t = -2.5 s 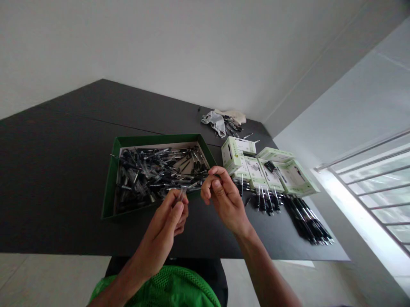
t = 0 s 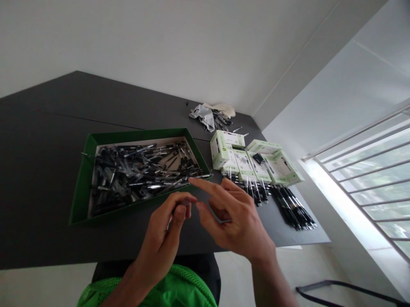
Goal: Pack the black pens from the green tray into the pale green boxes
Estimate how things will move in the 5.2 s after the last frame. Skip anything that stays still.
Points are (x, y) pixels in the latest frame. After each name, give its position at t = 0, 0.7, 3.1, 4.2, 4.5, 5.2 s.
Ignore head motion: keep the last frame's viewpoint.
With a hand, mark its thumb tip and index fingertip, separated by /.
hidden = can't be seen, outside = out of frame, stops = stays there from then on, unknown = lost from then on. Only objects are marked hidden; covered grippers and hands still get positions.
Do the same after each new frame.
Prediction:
black pen with clear barrel: (183, 205) (184, 204) hidden hidden (181, 218) (178, 212)
left hand: (186, 203)/(196, 201) (184, 203)/(187, 197) unknown
right hand: (198, 204)/(185, 184) (187, 213)/(187, 209) (266, 170)/(266, 170) (202, 195)/(202, 164) (192, 204)/(195, 168) (201, 205)/(189, 180)

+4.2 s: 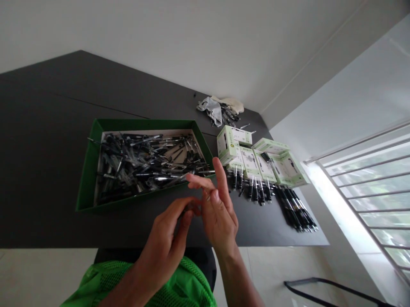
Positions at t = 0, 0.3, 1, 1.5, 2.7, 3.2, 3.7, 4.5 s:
left hand: (194, 210)/(201, 206) (194, 211)/(206, 205) (193, 207)/(201, 200) (190, 205)/(195, 203) (201, 215)/(207, 199) (197, 220)/(207, 208) (200, 230)/(209, 236) (189, 234)/(194, 246)
right hand: (214, 191)/(214, 160) (203, 199)/(207, 163) (212, 201)/(200, 175) (195, 213)/(195, 209) (274, 190)/(275, 189) (283, 186)/(281, 186) (246, 199)/(240, 197) (274, 164)/(271, 162)

